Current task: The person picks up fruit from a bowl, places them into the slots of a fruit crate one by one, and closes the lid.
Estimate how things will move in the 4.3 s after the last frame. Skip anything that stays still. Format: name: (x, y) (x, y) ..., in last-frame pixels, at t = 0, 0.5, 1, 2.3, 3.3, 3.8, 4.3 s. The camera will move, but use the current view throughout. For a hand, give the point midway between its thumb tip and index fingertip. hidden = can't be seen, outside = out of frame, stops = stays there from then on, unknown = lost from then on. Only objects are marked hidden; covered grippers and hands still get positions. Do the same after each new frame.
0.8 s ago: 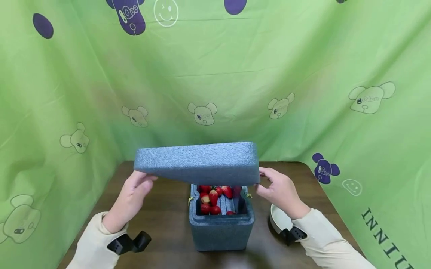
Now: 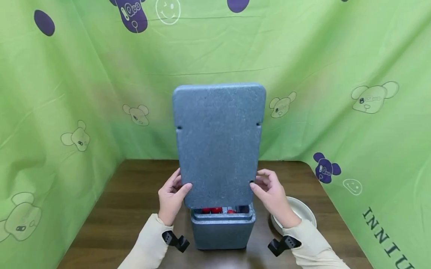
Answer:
blue-gray foam crate lid: (219, 146) (218, 160) (219, 171) (219, 173) stops
left hand: (199, 175) (201, 178) (203, 181) (224, 190) (221, 179) (220, 173) (218, 173)
right hand: (265, 179) (264, 182) (262, 190) (230, 196) (236, 185) (231, 172) (233, 171)

